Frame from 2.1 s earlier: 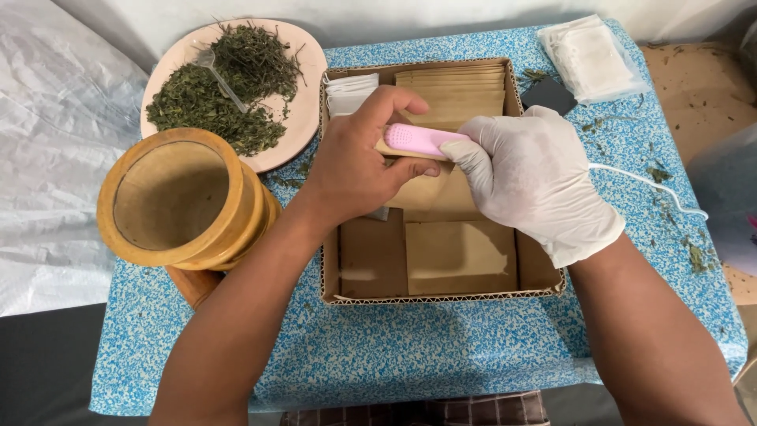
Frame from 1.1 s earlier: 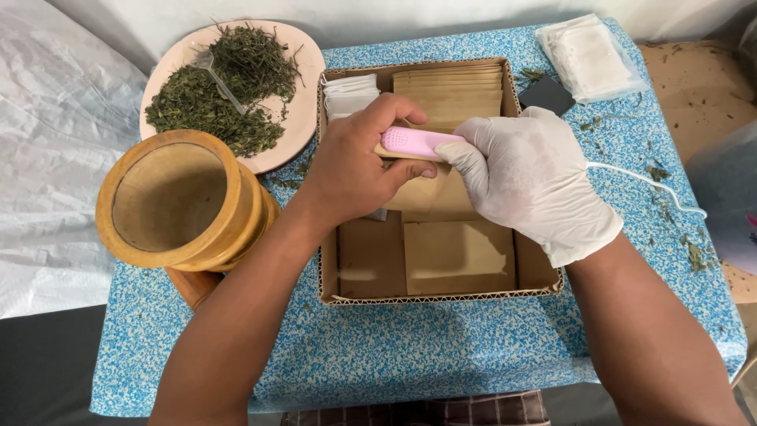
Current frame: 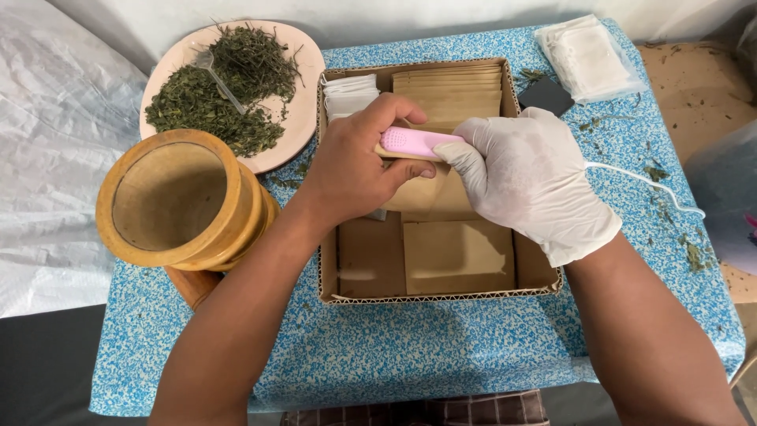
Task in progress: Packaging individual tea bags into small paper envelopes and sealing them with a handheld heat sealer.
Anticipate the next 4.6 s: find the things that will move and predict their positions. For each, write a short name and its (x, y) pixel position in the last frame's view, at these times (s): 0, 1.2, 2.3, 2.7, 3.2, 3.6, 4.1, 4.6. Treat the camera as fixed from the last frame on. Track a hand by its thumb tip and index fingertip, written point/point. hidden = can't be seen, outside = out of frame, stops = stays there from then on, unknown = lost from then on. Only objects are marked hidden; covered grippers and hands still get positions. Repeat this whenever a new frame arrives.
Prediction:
left hand: (438, 170)/(420, 123) (436, 171)/(421, 122) (435, 170)/(421, 124) (435, 169)/(421, 124) (436, 171)/(420, 126) (433, 170)/(418, 125) (436, 171)/(416, 123) (436, 172)/(408, 103)

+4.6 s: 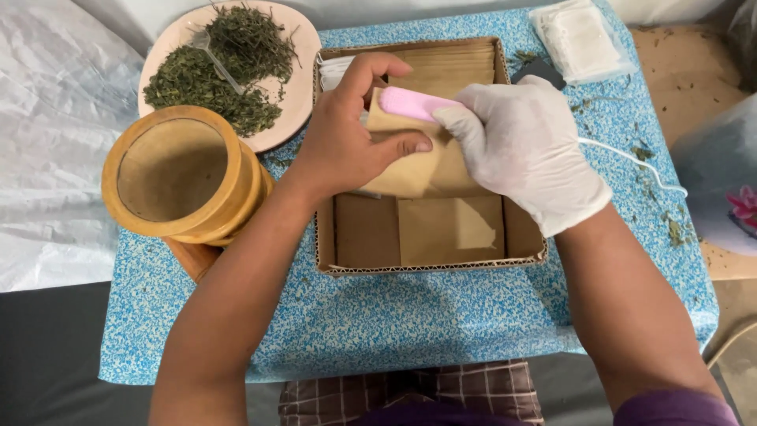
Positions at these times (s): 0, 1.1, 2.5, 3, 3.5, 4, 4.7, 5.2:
pink handheld heat sealer: (461, 116) (458, 138) (711, 175) (691, 209) (679, 223) stops
brown paper envelope: (416, 151) (432, 166) (380, 218) (380, 218) (380, 218) (443, 179) (451, 167) (439, 143)
brown paper envelope: (451, 231) (451, 231) (451, 231) (451, 231) (451, 231) (451, 231) (459, 216) (443, 171)
left hand: (430, 144)/(404, 76) (400, 173)/(387, 113) (615, 164)/(650, 125) (626, 187)/(633, 170) (499, 125)/(507, 81) (410, 210)/(375, 142) (442, 234)/(436, 162) (413, 164)/(420, 149)
right hand: (437, 106)/(470, 134) (442, 135)/(467, 156) (631, 177)/(690, 172) (622, 202)/(681, 195) (550, 152)/(577, 108) (434, 203)/(423, 139) (474, 191)/(452, 174) (474, 164)/(485, 157)

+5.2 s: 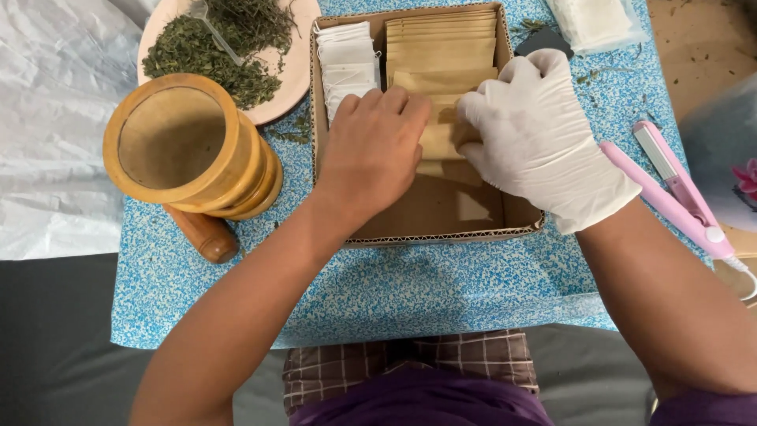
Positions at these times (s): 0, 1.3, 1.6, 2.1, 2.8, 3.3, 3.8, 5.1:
brown paper envelope: (440, 118) (427, 107) (425, 110) (432, 113) (438, 123) (435, 101) (432, 111) (426, 136)
brown paper envelope: (442, 144) (430, 142) (430, 143) (437, 130) (442, 139) (440, 132) (438, 140) (436, 165)
left hand: (410, 135)/(417, 119) (415, 179)/(407, 106) (422, 180)/(399, 88) (418, 145)/(416, 74) (440, 144)/(416, 64) (432, 137)/(425, 70) (426, 164)/(423, 65) (416, 175)/(410, 82)
right hand: (472, 136)/(483, 128) (455, 156)/(481, 97) (458, 160)/(477, 93) (454, 140)/(460, 50) (444, 167)/(461, 67) (455, 132)/(463, 57) (465, 150)/(473, 67) (460, 176)/(467, 84)

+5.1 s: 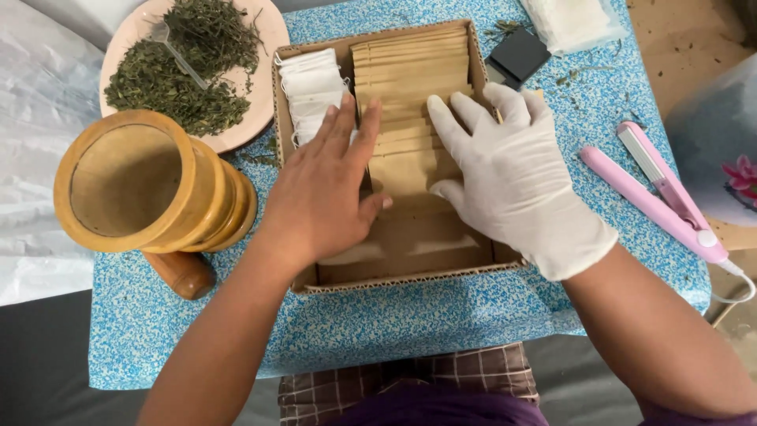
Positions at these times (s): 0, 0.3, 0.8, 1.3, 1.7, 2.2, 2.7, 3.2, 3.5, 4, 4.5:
brown paper envelope: (408, 144) (412, 151) (411, 158) (408, 153) (419, 153) (422, 150) (422, 147) (420, 157) (418, 161) (424, 157) (425, 154)
brown paper envelope: (414, 181) (418, 189) (419, 196) (419, 188) (420, 191) (422, 177) (422, 178) (423, 188) (429, 198) (431, 195) (431, 192)
left hand: (391, 197)/(377, 101) (389, 202)/(384, 112) (363, 198)/(379, 119) (385, 179)/(370, 109) (393, 125)/(360, 112) (452, 186)/(409, 107) (412, 204)/(402, 133) (402, 211)/(392, 131) (381, 192)/(391, 135) (392, 196)/(389, 139) (382, 202)/(380, 135)
right hand: (438, 194)/(436, 100) (440, 203)/(444, 107) (437, 195)/(440, 102) (446, 196)/(437, 114) (449, 185)/(439, 94) (441, 186)/(449, 109) (442, 188)/(460, 105) (453, 192)/(467, 120) (462, 171)/(473, 163) (460, 172)/(476, 152) (470, 203)/(469, 106)

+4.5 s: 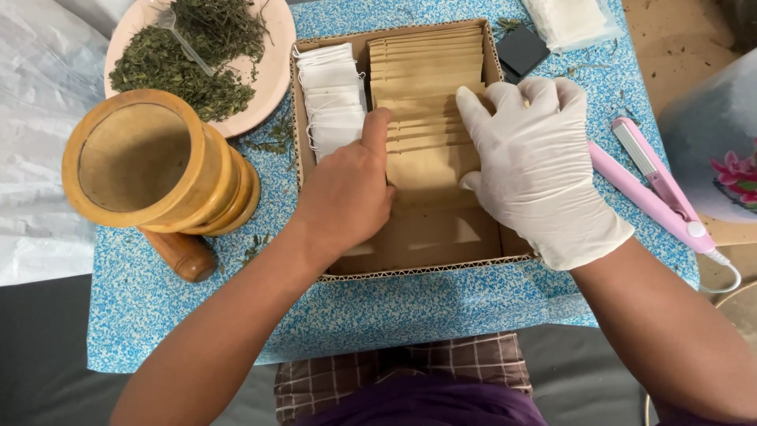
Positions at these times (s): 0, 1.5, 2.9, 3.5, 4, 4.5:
white tea bag: hidden (352, 167) (421, 149) (453, 193) (446, 181) hidden
left hand: (385, 187)/(385, 121) (327, 134)/(335, 121) (400, 150)/(401, 144) (437, 184)/(446, 156) (456, 169)/(431, 112) (555, 194)/(526, 88)
right hand: (471, 190)/(472, 94) (398, 187)/(382, 131) (453, 153)/(417, 53) (479, 174)/(459, 105) (470, 171)/(458, 111) (535, 156)/(535, 92)

